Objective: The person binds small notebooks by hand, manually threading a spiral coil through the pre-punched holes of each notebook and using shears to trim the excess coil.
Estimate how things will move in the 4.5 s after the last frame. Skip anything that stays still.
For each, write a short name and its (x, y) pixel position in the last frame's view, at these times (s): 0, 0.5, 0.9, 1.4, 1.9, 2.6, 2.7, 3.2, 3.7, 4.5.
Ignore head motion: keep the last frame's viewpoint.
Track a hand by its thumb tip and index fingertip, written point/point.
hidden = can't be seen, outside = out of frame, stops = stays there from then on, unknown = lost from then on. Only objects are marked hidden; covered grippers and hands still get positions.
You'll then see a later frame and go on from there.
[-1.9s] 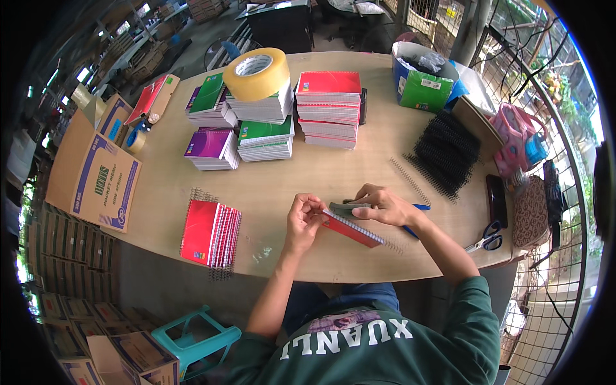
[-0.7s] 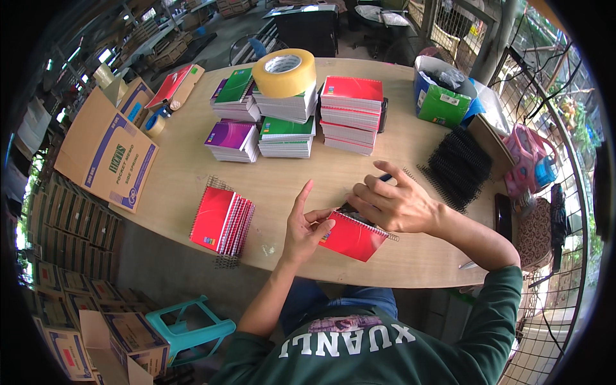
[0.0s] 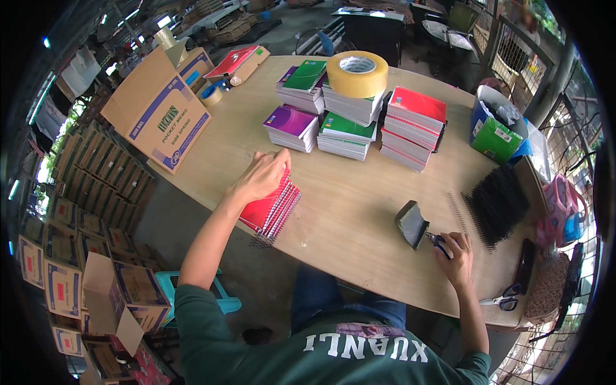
blue-handled cutting pliers: (440, 244) (445, 246) (445, 246) (445, 246) (452, 248) (484, 242) (490, 241) stops
stack of unbound red notebooks: (413, 127) (413, 127) (402, 126) (418, 137) (434, 155) stops
small red notebook: (262, 207) (269, 195) stops
small red notebook: (418, 105) (418, 105) (408, 103) (424, 115) (437, 132) (383, 222) (387, 231) (395, 237) stops
black spiral coil: (457, 215) (457, 215) (457, 215) (457, 215) (457, 215) (457, 215) (462, 205) (441, 241) (435, 251) (435, 251)
left hand: (280, 167)/(284, 166) (286, 162)/(295, 147) (382, 167)/(366, 138) (395, 182)/(386, 156) (401, 127)/(389, 122) (353, 210)/(368, 195) (366, 224)/(381, 215) (397, 238)/(382, 223) stops
right hand: (439, 252)/(444, 236) (450, 245)/(459, 224) (441, 132)/(426, 143) (452, 146)/(433, 150) (439, 255)/(452, 240) (453, 232)/(460, 224) (457, 208)/(463, 206) (433, 248)/(433, 239) (425, 253)/(425, 246) (425, 252)/(425, 246)

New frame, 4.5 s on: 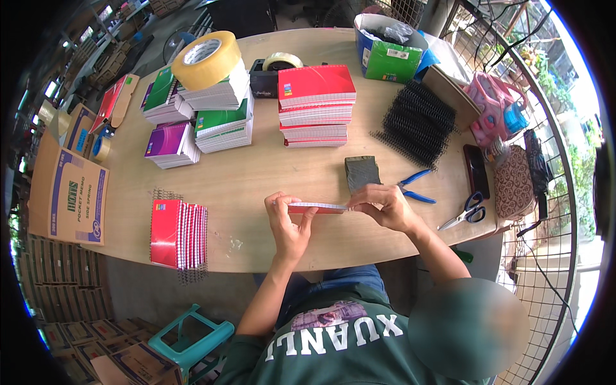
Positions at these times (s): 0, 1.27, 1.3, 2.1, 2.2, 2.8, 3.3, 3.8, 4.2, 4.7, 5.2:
dark green rubber pad: (362, 173) (365, 194) (358, 201) (342, 182) (327, 195) (314, 188) (318, 198) stops
blue-handled cutting pliers: (412, 187) (412, 187) (412, 187) (412, 187) (412, 187) (412, 187) (412, 191) (349, 190) (319, 222) (391, 182) (391, 181)
small red notebook: (316, 208) (314, 207) (314, 207) (318, 208) (320, 212) (329, 213) (323, 221) (321, 231) (323, 224) (162, 230) (167, 232)
black spiral coil: (363, 206) (380, 218) (374, 218) (353, 217) (337, 220) (339, 210) (332, 207) (336, 219) (336, 213) (183, 235) (184, 232)
left hand: (319, 206)/(296, 201) (334, 212)/(304, 198) (334, 212)/(304, 198) (309, 204)/(287, 188) (298, 201)/(280, 185) (304, 205)/(283, 184) (298, 212)/(272, 178) (303, 213)/(276, 178) (307, 210)/(282, 181) (145, 251)/(135, 240) (158, 255)/(149, 246)
right hand: (355, 209)/(351, 204) (366, 203)/(359, 191) (368, 206)/(360, 192) (351, 189)/(340, 178) (338, 206)/(334, 190) (327, 203)/(318, 184) (413, 196)/(415, 179) (338, 198)/(320, 186) (337, 209)/(331, 194) (399, 183)/(401, 170) (399, 183)/(402, 168)

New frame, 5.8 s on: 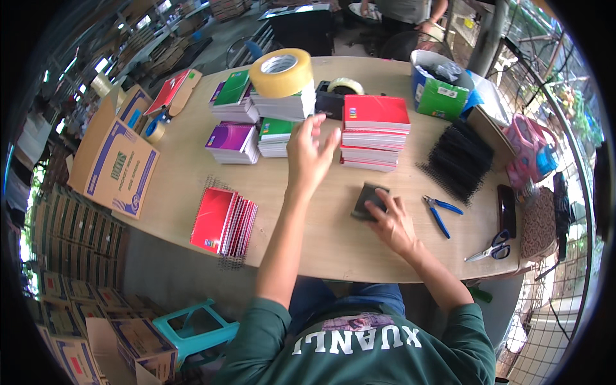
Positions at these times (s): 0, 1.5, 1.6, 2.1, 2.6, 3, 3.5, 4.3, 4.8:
dark green rubber pad: (370, 201) (389, 193) (389, 193) (389, 193) (389, 193) (389, 193) (396, 229) (378, 223) (356, 217)
small red notebook: (375, 110) (355, 235) (355, 235) (354, 234) (354, 235) (359, 238) stops
black spiral coil: hidden (397, 234) (397, 233) (396, 234) (394, 237) (409, 247) (405, 255) (389, 247) (373, 242)
left hand: (336, 134)/(322, 117) (347, 228)/(340, 224) (346, 228)/(339, 224) (346, 228)/(337, 225) (346, 230)/(337, 226) (362, 240)/(345, 226) (369, 242)/(346, 226) (368, 242)/(345, 216) (339, 225)/(324, 204)
right hand: (372, 227)/(367, 202) (392, 234)/(388, 230) (393, 234)/(389, 230) (389, 236)/(388, 228) (385, 240)/(385, 232) (390, 212)/(391, 185) (399, 235)/(391, 228) (377, 231)/(371, 224) (361, 226)/(353, 219)

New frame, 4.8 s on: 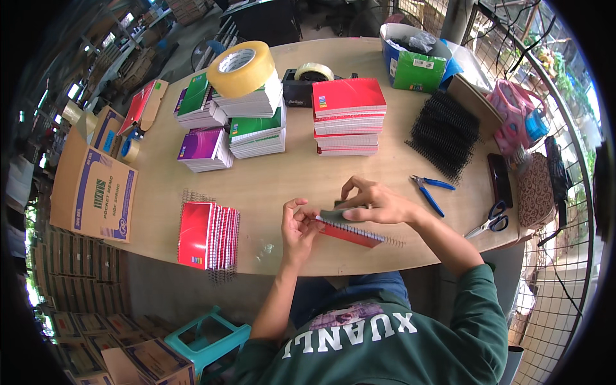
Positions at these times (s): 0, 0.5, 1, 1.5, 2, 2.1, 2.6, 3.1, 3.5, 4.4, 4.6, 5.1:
blue-handled cutting pliers: (429, 190) (426, 188) (421, 190) (368, 197) (396, 184) (402, 188) (413, 187) stops
small red notebook: (350, 234) (352, 238) (352, 242) (347, 248) (198, 261) (181, 251) (198, 248) (196, 242) (194, 237) stops
small red notebook: (348, 93) (348, 93) (348, 93) (348, 93) (348, 93) (348, 93) (348, 93) (348, 93) (330, 95) (334, 232) stops
black spiral coil: (364, 233) (365, 227) (364, 228) (361, 233) (215, 248) (197, 238) (214, 241) hidden hidden hidden hidden hidden
black spiral coil: hidden hidden hidden hidden hidden hidden hidden hidden (418, 151) (380, 222) stops
left hand: (325, 221)/(306, 201) (329, 226)/(304, 189) (332, 224)/(306, 188) (331, 226)/(304, 191) (191, 207)/(201, 209) (186, 197)/(191, 198) (210, 209)/(212, 206) (313, 134)/(318, 114) (306, 88)/(296, 88) (330, 231)/(324, 226) stops
right hand: (347, 220)/(339, 212) (431, 209)/(437, 183) (420, 206)/(424, 182) (369, 218)/(346, 206) (403, 189)/(401, 171) (409, 190)/(408, 174) (377, 240)/(364, 220) (379, 192)/(374, 178) (418, 160)/(421, 154) (378, 223)/(372, 215) (376, 228)/(372, 221) (371, 233)/(371, 221)

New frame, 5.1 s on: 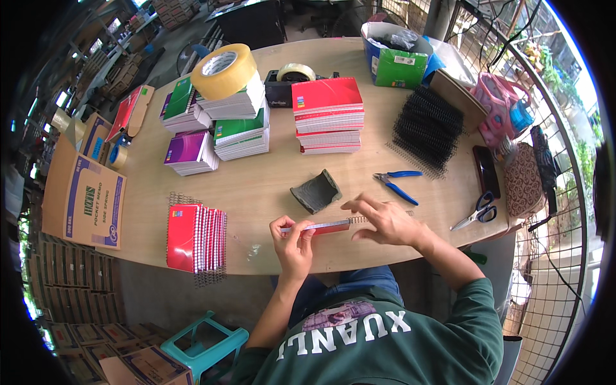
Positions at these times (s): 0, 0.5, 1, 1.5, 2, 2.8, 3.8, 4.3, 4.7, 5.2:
dark green rubber pad: (316, 192) (316, 192) (308, 193) (359, 210) (370, 208) (339, 204) (319, 193) stops
blue-handled cutting pliers: (396, 183) (396, 183) (396, 183) (396, 183) (396, 183) (396, 183) (367, 195) (340, 213) (389, 179) (390, 185)
small red notebook: (320, 227) (322, 227) (324, 229) (325, 228) (329, 227) (330, 231) (334, 234) (335, 236) (175, 226) (184, 236)
black spiral coil: (364, 219) (362, 220) (374, 227) (374, 228) (372, 233) (354, 236) (345, 220) (346, 221) (198, 230) (203, 237)
left hand: (316, 227)/(310, 222) (317, 228)/(311, 224) (342, 235)/(314, 226) (332, 229)/(309, 218) (339, 230)/(314, 217) (305, 220)/(288, 204) (313, 220)/(288, 189) (317, 219)/(292, 192) (162, 249)/(149, 238) (168, 259)/(156, 248)
right hand: (357, 227)/(356, 216) (351, 228)/(351, 217) (315, 207)/(315, 180) (371, 216)/(355, 208) (370, 215)/(354, 212) (346, 210)/(335, 211) (370, 203)/(360, 180) (353, 219)/(341, 203) (395, 185)/(394, 167) (400, 194)/(398, 173)

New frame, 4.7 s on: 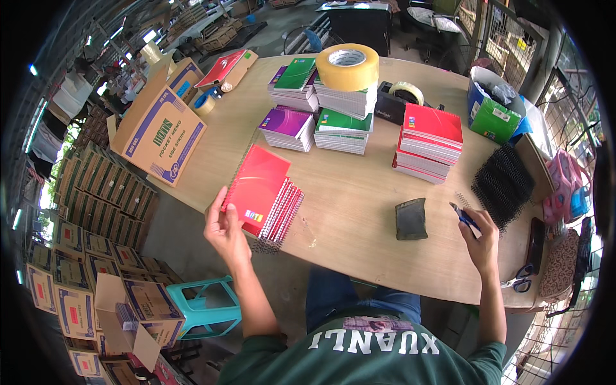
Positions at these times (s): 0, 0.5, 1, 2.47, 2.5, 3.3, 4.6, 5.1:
dark green rubber pad: (411, 219) (411, 219) (411, 219) (411, 219) (411, 219) (411, 219) (436, 237) (440, 226)
small red notebook: (256, 188) (256, 200) (251, 199) stops
small red notebook: (433, 123) (433, 123) (430, 121) (387, 242) (387, 242) (387, 240) (388, 240) (393, 240)
black spiral coil: hidden (472, 206) (472, 206) (427, 242) (427, 243) (427, 250) (434, 265) (427, 267)
left hand: (232, 203)/(222, 188) (230, 215)/(222, 200) (417, 106)/(404, 92) (377, 238)/(373, 230) (377, 237)/(373, 230) (379, 238)/(372, 232) (397, 248)/(377, 225) (402, 248)/(384, 226)
right hand: (463, 226)/(467, 210) (460, 237)/(466, 217) (434, 216)/(433, 203) (425, 243)/(422, 236) (424, 245)/(421, 238) (414, 250)/(417, 239) (429, 243)/(420, 240) (428, 244)/(422, 239)

